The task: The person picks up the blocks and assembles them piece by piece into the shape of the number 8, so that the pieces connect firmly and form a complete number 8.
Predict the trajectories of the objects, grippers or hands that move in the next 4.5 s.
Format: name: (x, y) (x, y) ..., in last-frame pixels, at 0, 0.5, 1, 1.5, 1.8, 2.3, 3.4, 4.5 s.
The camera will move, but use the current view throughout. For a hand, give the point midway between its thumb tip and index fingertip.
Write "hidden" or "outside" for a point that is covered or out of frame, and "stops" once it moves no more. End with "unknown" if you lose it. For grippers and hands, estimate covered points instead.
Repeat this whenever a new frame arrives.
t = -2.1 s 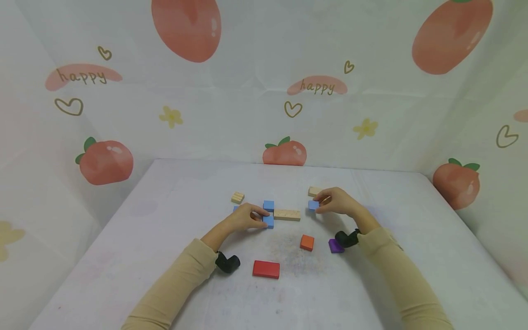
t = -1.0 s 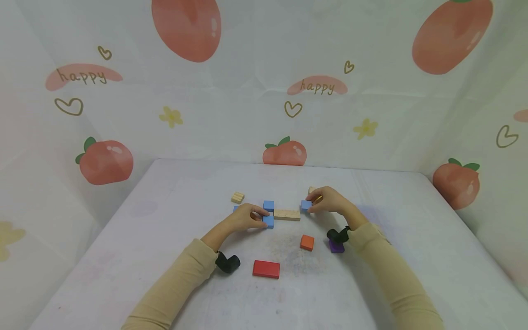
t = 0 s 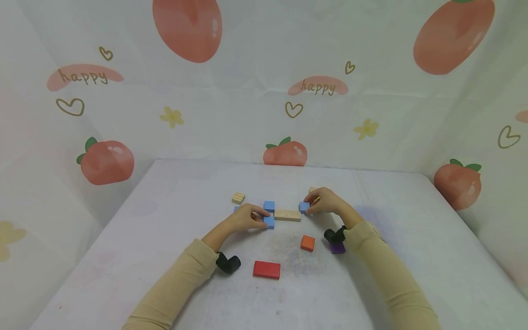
right hand: (304, 209) (304, 210) (304, 210) (304, 210) (304, 210) (304, 208) (310, 213) (306, 241)

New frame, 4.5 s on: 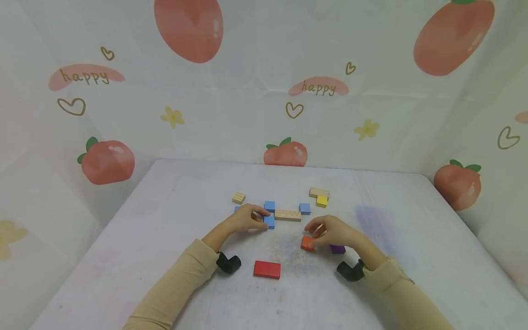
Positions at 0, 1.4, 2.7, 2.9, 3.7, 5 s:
orange square block: (307, 243) (307, 242) (309, 230) (309, 228) (308, 225) (307, 225)
right hand: (306, 241) (305, 245) (308, 233) (308, 231) (305, 228) (303, 227)

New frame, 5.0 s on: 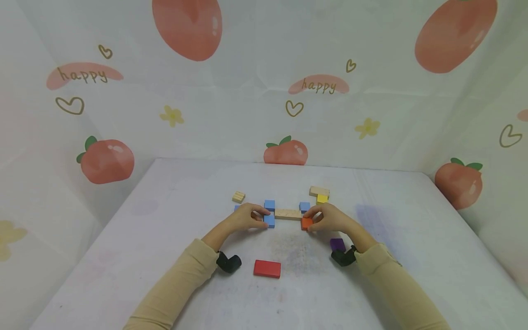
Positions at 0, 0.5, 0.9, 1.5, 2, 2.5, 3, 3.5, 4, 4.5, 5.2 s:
right hand: (304, 226) (304, 226) (303, 226) (305, 226) (308, 225) (314, 227) (328, 234) (335, 244) (336, 247) (338, 248) (334, 245)

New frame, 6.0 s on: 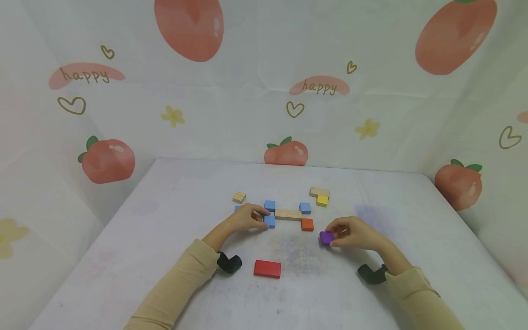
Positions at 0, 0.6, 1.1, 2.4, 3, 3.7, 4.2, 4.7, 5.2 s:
purple square block: (327, 238) (321, 238) (317, 237) (309, 237) stops
right hand: (327, 242) (322, 241) (319, 241) (308, 240) stops

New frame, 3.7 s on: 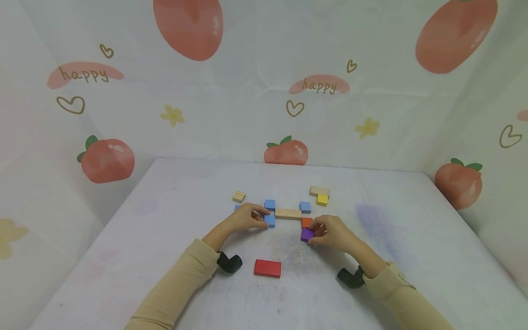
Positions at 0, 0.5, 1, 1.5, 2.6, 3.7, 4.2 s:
left hand: (266, 222) (266, 222) (266, 223) (266, 223) (250, 205) (234, 211) (234, 212)

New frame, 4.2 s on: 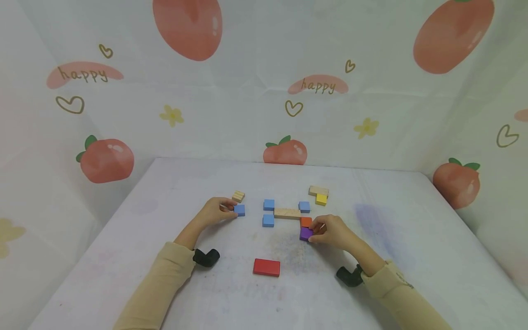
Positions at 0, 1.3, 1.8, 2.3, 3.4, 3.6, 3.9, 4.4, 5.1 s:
blue square block: (239, 210) (249, 214) (255, 219) (261, 224) (270, 232) stops
left hand: (233, 211) (242, 217) (249, 222) (254, 227) (263, 236) stops

